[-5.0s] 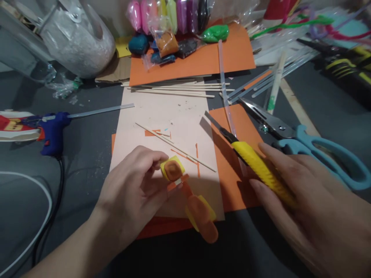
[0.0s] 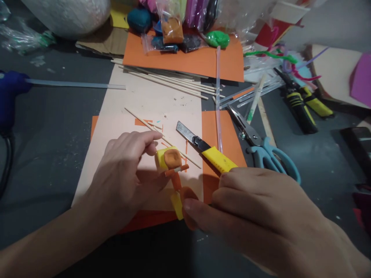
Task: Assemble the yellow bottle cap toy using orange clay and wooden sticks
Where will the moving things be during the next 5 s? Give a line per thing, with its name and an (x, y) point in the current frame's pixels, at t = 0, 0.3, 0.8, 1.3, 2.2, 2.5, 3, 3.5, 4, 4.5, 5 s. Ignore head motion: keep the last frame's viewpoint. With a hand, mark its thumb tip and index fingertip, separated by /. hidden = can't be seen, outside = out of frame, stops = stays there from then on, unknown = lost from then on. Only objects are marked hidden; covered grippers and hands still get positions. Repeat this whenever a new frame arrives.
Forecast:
right hand: (197, 204)/(201, 221) (198, 201)/(205, 220) (191, 212)/(182, 193) (206, 181)/(197, 171) (200, 180)/(187, 153) (189, 170)/(186, 169) (191, 168)/(186, 183) (189, 160)/(206, 202) (183, 161)/(194, 195) (184, 163)/(195, 190) (185, 175)/(199, 196)

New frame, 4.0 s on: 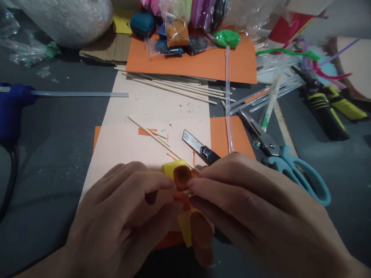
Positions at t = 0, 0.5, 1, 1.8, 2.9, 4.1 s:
yellow bottle cap and orange clay toy: (186, 204) (187, 206) (187, 206) (187, 206) (196, 210) hidden
left hand: (173, 192)/(174, 185) (176, 205)/(179, 194) (181, 207)/(181, 193) (172, 189)/(175, 195) (183, 218)/(167, 143) unknown
right hand: (191, 184)/(205, 224) (192, 184)/(206, 218) (193, 200)/(211, 225) (189, 195)/(188, 196) (233, 211)/(219, 222) unknown

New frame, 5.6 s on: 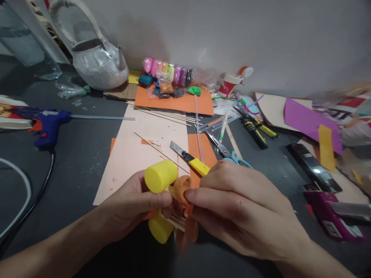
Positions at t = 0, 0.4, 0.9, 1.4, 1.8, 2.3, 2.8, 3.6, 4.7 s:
yellow bottle cap and orange clay toy: (174, 201) (173, 197) (172, 196) (169, 201) (168, 202) (167, 203) (166, 204) (165, 203) (165, 216)
left hand: (179, 196)/(186, 195) (175, 192)/(185, 185) (175, 188)/(188, 190) (178, 191)/(169, 212) (178, 190)/(181, 208) (182, 192)/(186, 220) (178, 199)/(182, 213) (175, 212)/(179, 216) (166, 222)/(175, 204)
right hand: (190, 207)/(186, 198) (191, 199)/(194, 185) (189, 197)/(190, 183) (185, 195)/(183, 189) (188, 196)/(182, 193) (185, 202)/(183, 193) (183, 205)/(178, 195) (184, 212)/(176, 198) (182, 204)/(173, 211)

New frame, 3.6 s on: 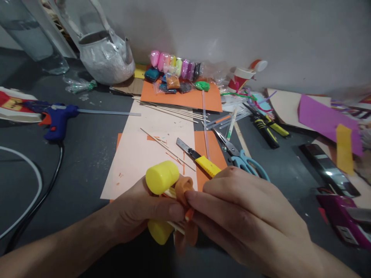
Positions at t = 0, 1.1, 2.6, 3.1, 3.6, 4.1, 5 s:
yellow bottle cap and orange clay toy: (175, 201) (175, 215) (183, 202) (184, 197) (184, 195) (190, 205) (189, 211)
left hand: (187, 211)/(189, 215) (177, 221)/(184, 202) (184, 187)/(196, 173) (184, 182)/(193, 167) (183, 181)/(193, 164) (196, 194)/(200, 195) (193, 195)/(207, 196)
right hand: (194, 211)/(186, 196) (193, 203)/(183, 210) (197, 195)/(195, 191) (198, 193)/(195, 197) (196, 195)/(196, 187) (201, 195)/(188, 189) (213, 179)/(195, 175)

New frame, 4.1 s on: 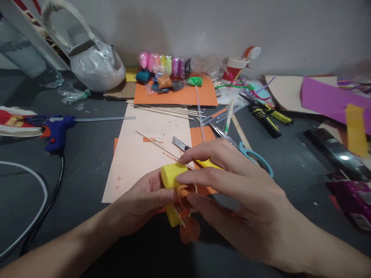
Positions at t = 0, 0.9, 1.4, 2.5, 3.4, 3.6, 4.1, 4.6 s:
yellow bottle cap and orange clay toy: (180, 202) (178, 208) (178, 215) (181, 212) (177, 213) stops
left hand: (185, 191)/(193, 192) (184, 193)/(198, 192) (185, 197)/(203, 198) (187, 193)/(192, 195) (190, 199)/(189, 204) (188, 198)/(192, 203) (187, 200)/(190, 205) (188, 197)/(195, 206)
right hand: (190, 192)/(177, 188) (200, 176)/(183, 172) (200, 182)/(176, 181) (195, 199)/(189, 202) (198, 199)/(187, 203) (199, 204)/(196, 208) (202, 202)/(197, 209) (198, 195)/(181, 183)

